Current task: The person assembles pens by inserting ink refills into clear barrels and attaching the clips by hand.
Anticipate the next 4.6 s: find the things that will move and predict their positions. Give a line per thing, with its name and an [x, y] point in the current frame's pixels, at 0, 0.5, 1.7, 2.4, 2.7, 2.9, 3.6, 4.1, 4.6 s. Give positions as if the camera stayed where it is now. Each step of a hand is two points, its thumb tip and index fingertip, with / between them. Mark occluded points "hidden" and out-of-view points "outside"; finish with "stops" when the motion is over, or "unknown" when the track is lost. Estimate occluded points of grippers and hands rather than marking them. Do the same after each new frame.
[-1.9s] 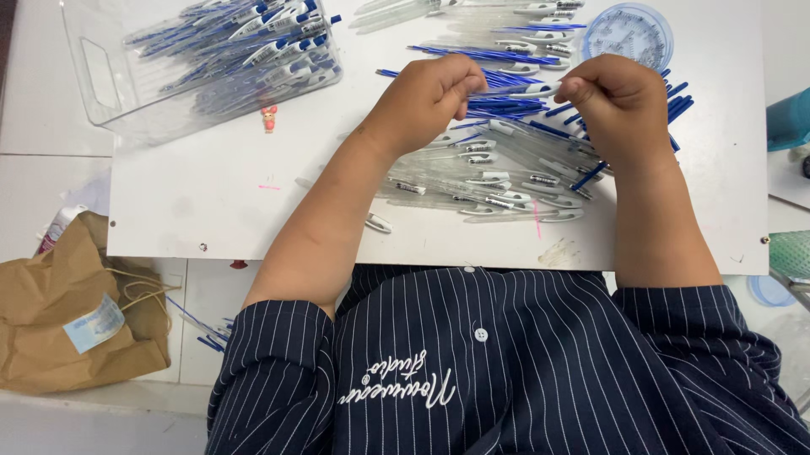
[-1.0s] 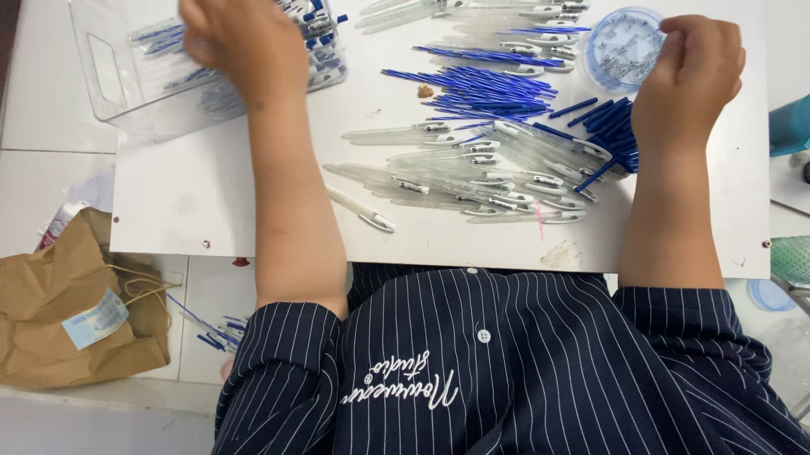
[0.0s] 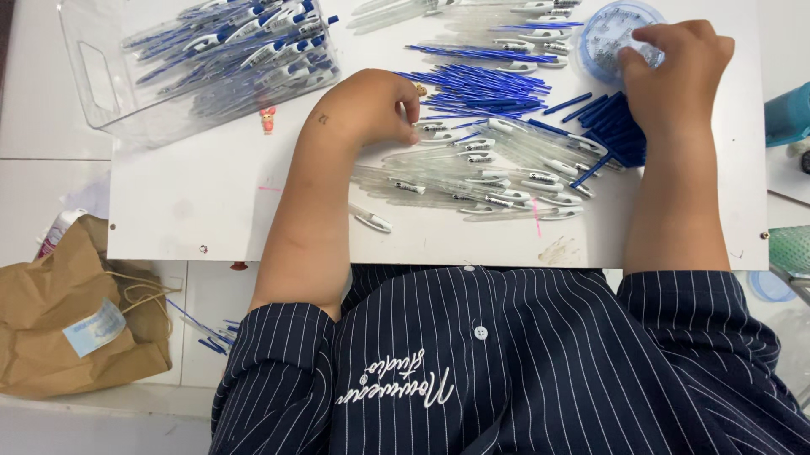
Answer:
clear pen barrel with white clip: [418, 126] [429, 111] [488, 97] [476, 55] [476, 60] [476, 65] [477, 70] [478, 73] [469, 68]
thin blue ink refill: hidden hidden hidden hidden hidden [531, 91] [608, 39] hidden hidden
left hand: [413, 139]/[411, 130] [422, 125]/[417, 113] [477, 103]/[479, 98] [462, 65]/[466, 62] [464, 69]/[465, 65] [465, 72]/[467, 67] [463, 77]/[472, 70] [465, 80]/[474, 72] [462, 83]/[466, 67]
right hand: [625, 51]/[631, 33] [624, 51]/[623, 55] [537, 92]/[537, 94] [521, 100]/[513, 87] [530, 99]/[524, 97] [537, 89]/[535, 87] [677, 31]/[660, 32] [564, 69]/[557, 57] [578, 104]/[570, 104]

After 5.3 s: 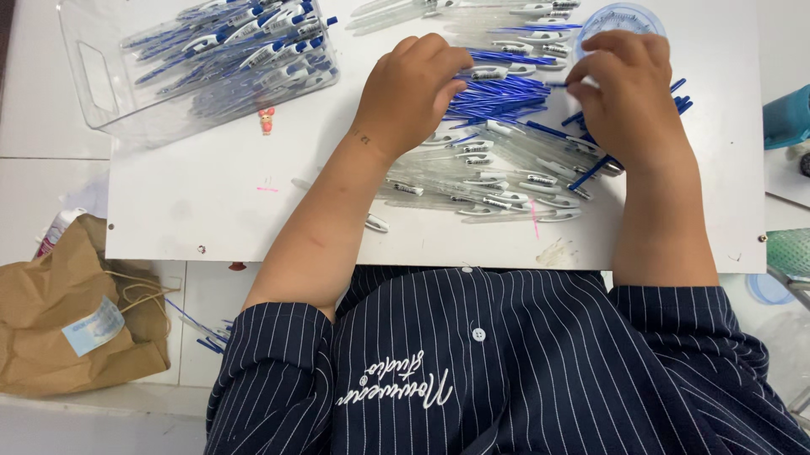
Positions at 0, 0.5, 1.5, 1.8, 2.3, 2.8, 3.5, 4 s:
clear pen barrel with white clip: [471, 73] [479, 82] [490, 86] [487, 87] [488, 88] [470, 44] hidden hidden
dark blue pen plunger: [566, 85] [530, 84] [536, 85] [530, 86] [531, 87] hidden hidden hidden
left hand: [458, 84]/[467, 69] [472, 93]/[476, 80] [484, 97]/[486, 84] [482, 97]/[482, 85] [481, 100]/[482, 87] [437, 56]/[461, 36] [356, 14]/outside [405, 130]/[418, 141]
right hand: [580, 85]/[571, 86] [548, 84]/[544, 81] [533, 90]/[535, 60] [533, 90]/[532, 86] [531, 92]/[531, 90] [544, 78]/[543, 45] [617, 48]/[611, 40] [627, 41]/[627, 36]

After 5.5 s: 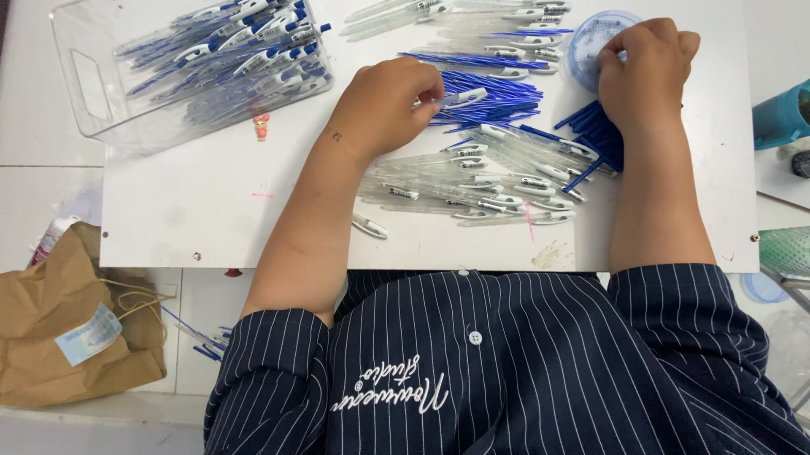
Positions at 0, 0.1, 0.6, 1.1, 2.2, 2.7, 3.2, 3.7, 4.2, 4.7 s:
clear pen barrel with white clip: [447, 101] [448, 99] [448, 101] [449, 99] [449, 97] [462, 105] [469, 113] [461, 71] [458, 72] [452, 67]
thin blue ink refill: hidden hidden hidden hidden hidden hidden hidden [513, 103] [537, 67] [554, 53]
round blue dish of springs: [610, 52] [610, 52] [603, 60] [601, 67] stops
left hand: [430, 103]/[433, 106] [432, 103]/[433, 105] [431, 104]/[435, 106] [431, 102]/[432, 106] [434, 99]/[439, 102] [447, 102]/[452, 108] [458, 108]/[461, 113] [439, 79]/[456, 75] [435, 80]/[454, 73] [425, 78]/[447, 68]
right hand: [611, 54]/[605, 52] [613, 53]/[606, 53] [590, 69]/[590, 62] [606, 59]/[602, 56] [619, 45]/[600, 43] [521, 97]/[517, 93] [513, 105]/[509, 92] [523, 105]/[521, 101] [580, 60]/[569, 75] [612, 42]/[603, 60]

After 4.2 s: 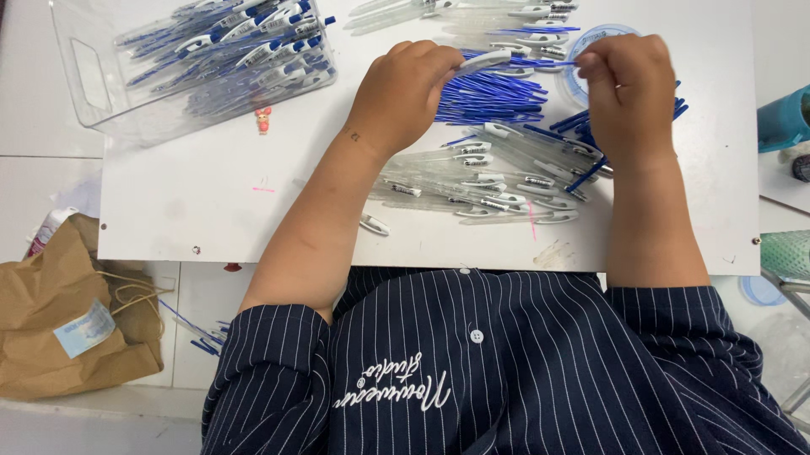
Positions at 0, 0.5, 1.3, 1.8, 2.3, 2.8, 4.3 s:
clear pen barrel with white clip: [466, 66] [459, 61] [480, 86] [456, 25] [466, 49] [484, 79] [494, 86]
thin blue ink refill: [544, 63] [562, 50] hidden hidden hidden hidden hidden
dark blue pen plunger: hidden [572, 120] [571, 120] [570, 120] [578, 73] [554, 75] [547, 81]
left hand: [441, 74]/[460, 68] [431, 72]/[452, 62] [449, 91]/[472, 88] [429, 38]/[447, 26] [441, 58]/[457, 53] [462, 85]/[479, 78] [472, 92]/[486, 90]
right hand: [588, 57]/[576, 72] [621, 39]/[611, 57] [562, 72]/[559, 64] [583, 112]/[573, 110] [595, 79]/[581, 75] [579, 77]/[572, 73] [552, 86]/[547, 80]

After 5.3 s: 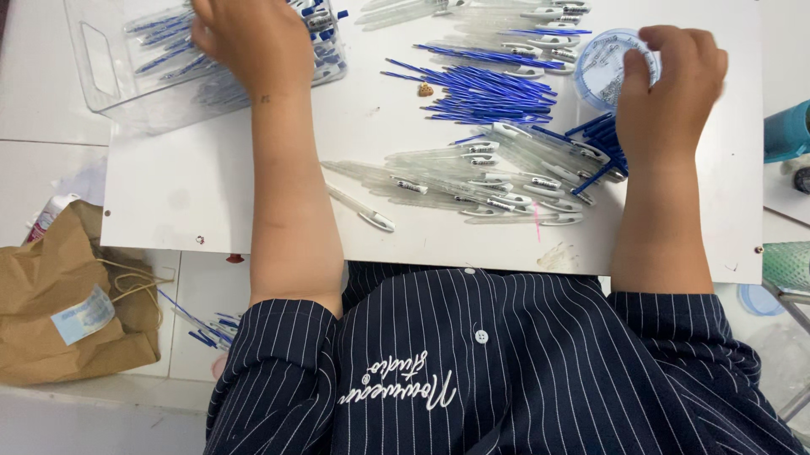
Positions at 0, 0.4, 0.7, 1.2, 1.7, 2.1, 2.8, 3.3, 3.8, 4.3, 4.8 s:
clear pen barrel with white clip: hidden hidden hidden [475, 145] [512, 122] [521, 75] [522, 56] [525, 71] [509, 32] [504, 43] [492, 36]
thin blue ink refill: hidden hidden hidden hidden hidden hidden hidden hidden hidden [533, 82] [610, 36]
clear pen barrel with labelled clip: [378, 177] [378, 177] [400, 184] [383, 198] stops
left hand: [258, 8]/outside [465, 125]/[457, 111] [455, 168]/[459, 151] [457, 138]/[455, 136] [466, 95]/[462, 105] [457, 62]/[455, 76] [450, 51]/[449, 69] [462, 74]/[479, 66] [456, 56]/[468, 53] [441, 62]/[459, 58] [430, 53]/[450, 46]
right hand: [637, 55]/[639, 36] [602, 66]/[597, 64] [611, 62]/[610, 61] [620, 61]/[619, 41] [621, 52]/[617, 45] [635, 49]/[617, 52] [605, 64]/[594, 58] [599, 61]/[583, 57] [546, 85]/[544, 73] [556, 79]/[550, 83] [691, 25]/[670, 38]

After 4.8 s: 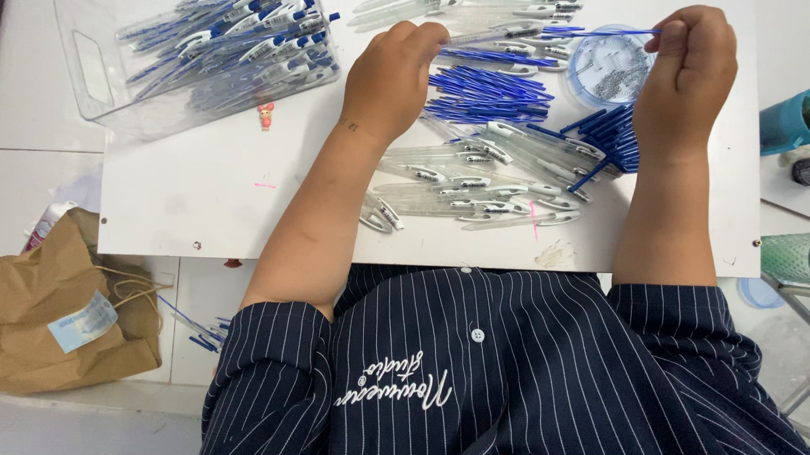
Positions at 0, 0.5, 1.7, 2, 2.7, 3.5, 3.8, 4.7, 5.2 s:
clear pen barrel with white clip: [483, 35] [484, 36] [493, 27] [500, 47] [504, 71] [503, 59] [509, 71] hidden hidden
thin blue ink refill: [601, 33] [608, 29] [481, 34] [484, 52] hidden hidden hidden hidden hidden
dark blue pen plunger: [583, 121] [583, 121] [581, 119] [590, 78] [589, 83] [578, 62] [572, 72] hidden hidden
left hand: [423, 54]/[442, 46] [422, 55]/[440, 49] [434, 55]/[442, 51] [446, 65]/[457, 59] [448, 78]/[466, 73] [448, 67]/[460, 65] [456, 76]/[469, 72] [219, 25]/outside [371, 33]/[380, 6]
right hand: [682, 20]/[662, 34] [693, 20]/[671, 31] [580, 131]/[570, 124] [587, 82]/[577, 78] [563, 86]/[579, 78] [601, 63]/[591, 68] [581, 75]/[581, 71] [699, 49]/[681, 19] [629, 47]/[632, 38]

